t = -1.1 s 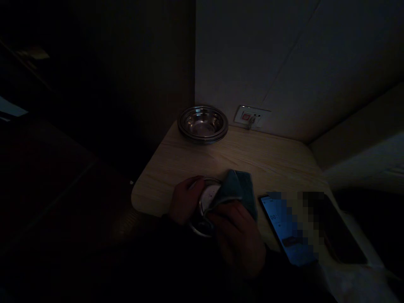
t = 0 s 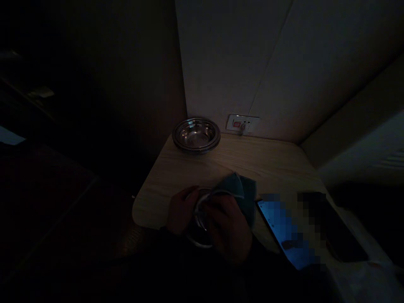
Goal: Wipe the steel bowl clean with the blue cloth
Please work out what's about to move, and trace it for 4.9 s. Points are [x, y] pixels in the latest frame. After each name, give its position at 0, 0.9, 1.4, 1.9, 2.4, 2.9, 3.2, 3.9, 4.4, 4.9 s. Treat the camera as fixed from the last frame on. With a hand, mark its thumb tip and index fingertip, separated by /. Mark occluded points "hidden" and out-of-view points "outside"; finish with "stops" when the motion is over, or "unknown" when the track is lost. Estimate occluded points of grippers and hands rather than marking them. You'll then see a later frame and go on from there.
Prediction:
small steel bowl: [204, 218] [203, 208] [202, 202] [203, 202] [202, 202] [203, 204] stops
right hand: [209, 216]/[199, 208] [230, 212]/[225, 200] [226, 221]/[219, 209] [225, 223]/[218, 214] [212, 217]/[207, 217] [214, 214]/[209, 215] [211, 212]/[206, 212] [208, 218]/[202, 219] [218, 226]/[210, 225] [219, 233]/[208, 223]

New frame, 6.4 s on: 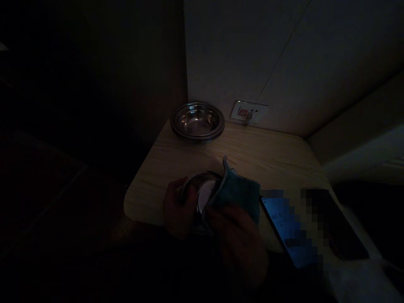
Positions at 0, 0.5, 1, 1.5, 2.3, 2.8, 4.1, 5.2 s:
blue cloth: [234, 195] [232, 193] [229, 204] [232, 190] [242, 207] [235, 196] stops
left hand: [191, 184]/[186, 180] [190, 184]/[186, 181] [189, 184]/[186, 182] [188, 182]/[187, 181] [189, 181]/[189, 180] [193, 177]/[192, 179] [194, 178]/[197, 176] unknown
right hand: [214, 225]/[201, 217] [206, 217]/[195, 208] [203, 214]/[191, 206] [205, 213]/[192, 200] [265, 209]/[262, 202] [227, 228]/[216, 218] [232, 228]/[220, 220] [242, 206]/[235, 194]

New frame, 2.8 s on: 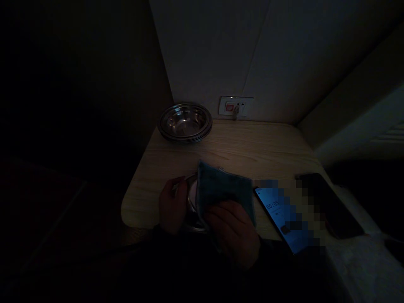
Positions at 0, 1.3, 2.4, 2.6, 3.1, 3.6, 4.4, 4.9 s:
small steel bowl: [197, 202] [201, 202] [198, 199] [197, 199] [201, 195] [210, 195] [206, 196] [205, 202]
blue cloth: [225, 193] [226, 194] [228, 191] [228, 194] [234, 197] [239, 193] [227, 180] [225, 183]
right hand: [219, 225]/[208, 217] [225, 224]/[214, 217] [234, 202]/[227, 191] [238, 201]/[232, 193] [247, 202]/[241, 196] [252, 208]/[246, 199] [222, 213]/[208, 205] [220, 214]/[208, 206]

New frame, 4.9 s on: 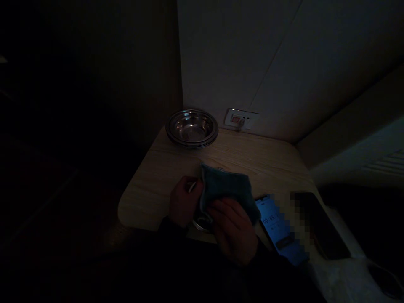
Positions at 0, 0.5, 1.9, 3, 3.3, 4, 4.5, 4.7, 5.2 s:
small steel bowl: [203, 207] [206, 203] [209, 201] [203, 206] [202, 208] [208, 206] [210, 207] [209, 205] [199, 208]
blue cloth: [227, 190] [233, 191] [240, 196] [228, 192] [226, 195] [233, 193] [237, 196] [238, 196] [227, 192]
right hand: [219, 220]/[208, 211] [221, 222]/[211, 213] [248, 231]/[242, 221] [222, 227]/[214, 221] [219, 229]/[211, 223] [228, 223]/[221, 216] [249, 220]/[247, 213] [245, 229]/[243, 219] [214, 226]/[206, 215]

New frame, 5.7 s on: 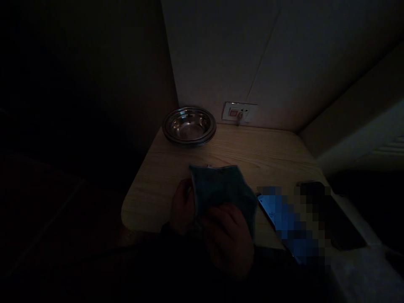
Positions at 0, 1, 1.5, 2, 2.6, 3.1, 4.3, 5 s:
blue cloth: [222, 194] [241, 194] [250, 193] [248, 193] [235, 182] [232, 182] [245, 183] [253, 192]
left hand: [194, 186]/[197, 185] [195, 187]/[193, 184] [196, 186]/[193, 185] [196, 187]/[193, 184] [197, 188]/[192, 186] [198, 189]/[192, 185] [200, 190]/[190, 179] [202, 192]/[192, 180]

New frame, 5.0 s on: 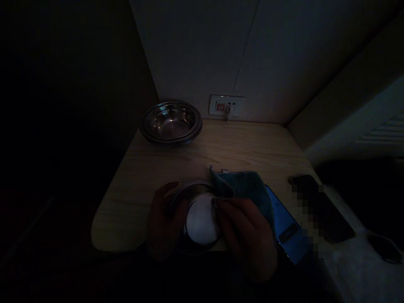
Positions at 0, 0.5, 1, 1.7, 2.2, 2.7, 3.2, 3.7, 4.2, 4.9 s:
small steel bowl: [198, 216] [196, 213] [198, 215] [200, 217] [199, 217] [198, 213] [188, 213] [183, 227] [181, 230] [184, 241]
blue cloth: [244, 194] [241, 189] [243, 196] [248, 212] [246, 216] [242, 216] [227, 218] [246, 213] [199, 249] [201, 211]
left hand: [186, 197]/[176, 183] [185, 196]/[176, 185] [186, 194]/[175, 182] [186, 198]/[178, 185] [183, 195]/[178, 185] [180, 195]/[178, 184] [159, 200]/[168, 191] [139, 214]/[157, 196] [157, 244]/[168, 215] [161, 237]/[179, 216]
right hand: [225, 216]/[215, 206] [216, 213]/[208, 207] [222, 224]/[209, 211] [221, 221]/[208, 208] [204, 214]/[194, 206] [198, 212]/[192, 210] [180, 227]/[176, 221] [252, 168]/[244, 164] outside [201, 289]/[171, 252]

